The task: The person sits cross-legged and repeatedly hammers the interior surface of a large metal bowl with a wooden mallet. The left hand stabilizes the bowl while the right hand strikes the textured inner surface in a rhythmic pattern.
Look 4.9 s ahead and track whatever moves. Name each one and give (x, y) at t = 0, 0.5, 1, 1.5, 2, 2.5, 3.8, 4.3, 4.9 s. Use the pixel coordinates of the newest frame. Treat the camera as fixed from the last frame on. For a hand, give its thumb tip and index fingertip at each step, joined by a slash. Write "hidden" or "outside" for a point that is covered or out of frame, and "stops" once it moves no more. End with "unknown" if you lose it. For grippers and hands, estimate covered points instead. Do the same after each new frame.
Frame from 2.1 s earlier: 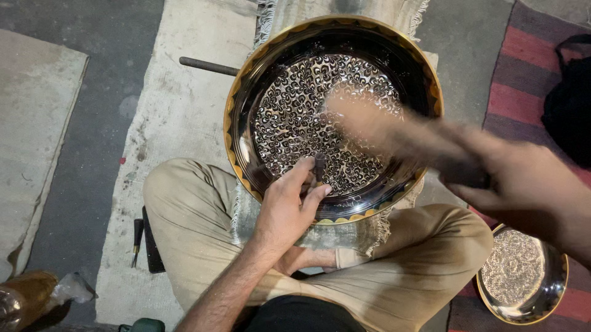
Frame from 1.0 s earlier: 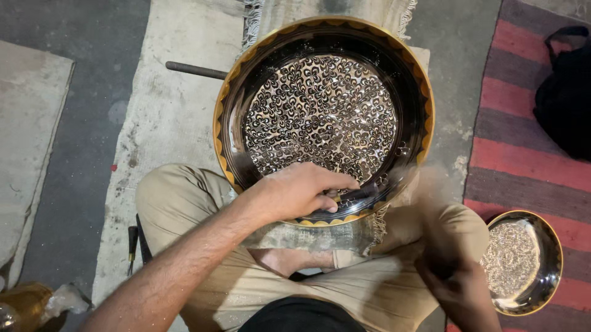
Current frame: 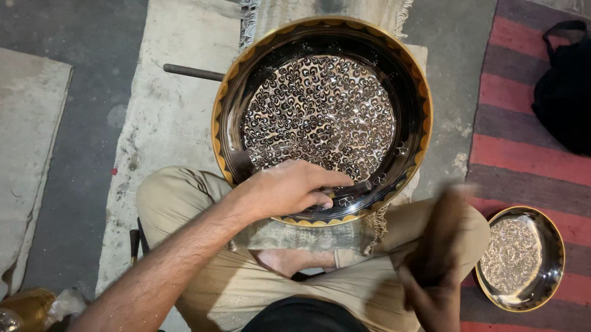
wooden mallet stick: (441, 242) (433, 169) (357, 123) (385, 110) (404, 132) (372, 103) (347, 143) (402, 123) (415, 218)
small metal chisel: (347, 190) (333, 173) (286, 172) (289, 168) (307, 169) (304, 166) (292, 187) (318, 168) (354, 197)
left hand: (333, 205)/(352, 182) (328, 192)/(332, 162) (305, 187)/(286, 177) (309, 186)/(293, 169) (316, 187)/(304, 162) (313, 186)/(300, 158) (312, 190)/(289, 183) (326, 189)/(317, 157) (340, 210)/(362, 193)
right hand: (397, 263)/(424, 235) (426, 213)/(429, 173) (403, 157)/(383, 101) (421, 155)/(408, 103) (428, 174)/(437, 126) (399, 153)/(386, 92) (398, 151)/(365, 103) (432, 167)/(426, 116) (424, 256)/(441, 224)

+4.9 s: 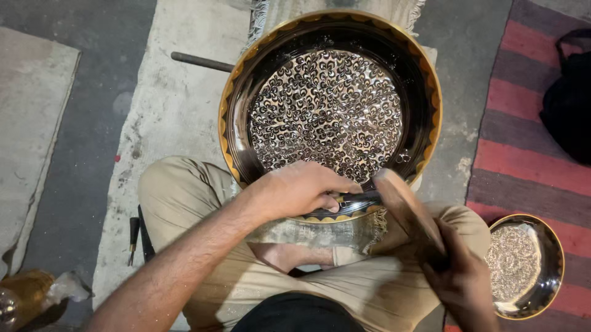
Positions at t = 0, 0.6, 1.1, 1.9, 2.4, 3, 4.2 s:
wooden mallet stick: (416, 221) (426, 240) (438, 185) (413, 124) (367, 138) (397, 85) (414, 236)
small metal chisel: (356, 196) (334, 174) (339, 173) (320, 164) (295, 169) (305, 167) (352, 199)
left hand: (341, 209)/(364, 193) (327, 196)/(335, 168) (331, 192)/(342, 167) (318, 186)/(315, 159) (308, 187)/(291, 178) (315, 188)/(303, 175) (331, 215)/(353, 192)
right hand: (422, 260)/(442, 229) (399, 277)/(424, 246) (405, 234)/(423, 205) (425, 184)/(428, 135) (429, 160)/(407, 129) (399, 157)/(411, 102) (411, 276)/(435, 248)

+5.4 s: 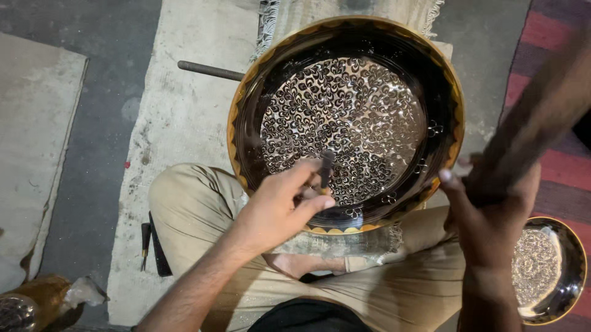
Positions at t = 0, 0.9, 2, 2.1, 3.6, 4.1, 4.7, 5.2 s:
wooden mallet stick: (531, 124) (450, 157) (436, 199) (467, 195) (459, 276) (410, 231) (397, 175) (397, 160)
small metal chisel: (325, 173) (344, 180) (355, 187) (357, 189) (358, 217) (348, 203) (304, 187) (313, 189)
left hand: (330, 200)/(327, 168) (341, 196)/(348, 166) (344, 205)/(357, 177) (345, 206)/(361, 178) (340, 227)/(364, 217) (337, 217)/(354, 193) (317, 203)/(299, 196) (324, 203)/(310, 176)
right hand: (445, 180)/(505, 150) (436, 215)/(456, 180) (446, 239)/(459, 211) (439, 242)/(457, 218) (399, 293)/(430, 269) (427, 274)/(443, 240) (448, 190)/(431, 157) (455, 178)/(443, 145)

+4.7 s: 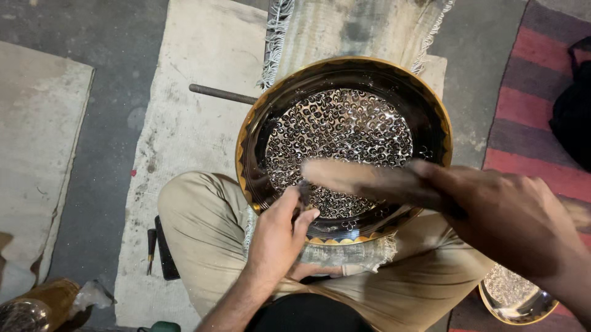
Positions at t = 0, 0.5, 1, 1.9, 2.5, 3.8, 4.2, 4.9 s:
wooden mallet stick: (392, 184) (392, 171) (383, 171) (378, 156) (370, 171) (431, 280) (427, 233) (416, 182)
small metal chisel: (304, 196) (312, 197) (311, 196) (303, 201) (305, 202) (357, 231) (325, 192) (333, 185)
left hand: (316, 211)/(299, 203) (323, 211)/(310, 184) (321, 210)/(308, 192) (321, 209)/(306, 206) (324, 210)/(307, 207) (339, 239)/(365, 227) (324, 213)/(331, 182) (333, 206)/(334, 174)
right hand: (440, 200)/(424, 168) (447, 189)/(436, 157) (432, 180)/(412, 150) (436, 159)/(408, 135) (439, 166)/(403, 147) (402, 294)/(431, 272) (392, 261)/(413, 244) (403, 233)/(421, 201)

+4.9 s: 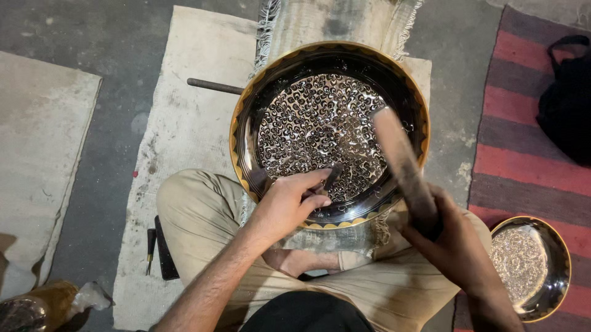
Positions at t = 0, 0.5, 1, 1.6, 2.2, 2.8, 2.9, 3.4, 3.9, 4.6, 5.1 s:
wooden mallet stick: (408, 175) (389, 183) (388, 140) (342, 137) (364, 116) (385, 134) (388, 157) (433, 186) (422, 218) (413, 242) (453, 138)
small metal chisel: (328, 181) (332, 184) (324, 181) (297, 190) (304, 186) (311, 181) (313, 181) (339, 197) (347, 195) (332, 176) (320, 176)
left hand: (328, 201)/(329, 171) (331, 201)/(334, 174) (324, 202)/(321, 173) (315, 204)/(296, 197) (319, 201)/(306, 190) (323, 201)/(310, 182) (324, 201)/(312, 181) (336, 215)/(343, 187) (334, 216)/(345, 190) (326, 197)/(337, 169) (324, 202)/(321, 171)
right hand: (398, 226)/(415, 194) (412, 216)/(416, 175) (408, 185)/(411, 126) (393, 176)/(367, 120) (387, 170)/(385, 105) (416, 182)/(403, 127) (428, 188)/(410, 137) (430, 231)/(449, 191) (431, 255)/(451, 222) (392, 274)/(424, 244) (413, 179)/(447, 154)

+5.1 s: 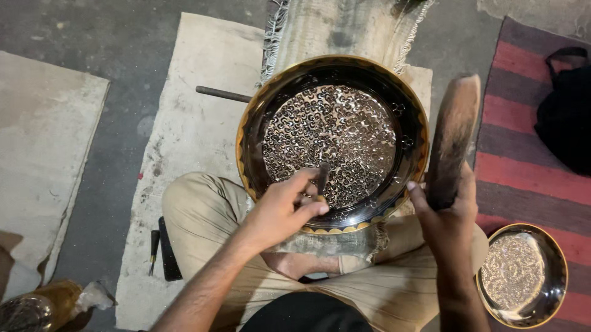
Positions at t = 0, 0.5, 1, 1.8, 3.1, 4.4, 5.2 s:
wooden mallet stick: (452, 146) (408, 200) (390, 185) (393, 193) (407, 273) (387, 138) (384, 117)
small metal chisel: (321, 181) (338, 195) (325, 186) (328, 188) (351, 214) (309, 186) (309, 186)
left hand: (325, 207)/(323, 176) (333, 212)/(343, 185) (327, 204)/(325, 177) (331, 204)/(332, 179) (328, 225)/(353, 214) (313, 200)/(306, 176) (316, 202)/(307, 179)
right hand: (413, 186)/(446, 161) (403, 241)/(421, 211) (418, 211)/(419, 175) (419, 222)/(424, 190) (390, 296)/(419, 274) (408, 186)/(408, 132) (396, 174)/(400, 122)

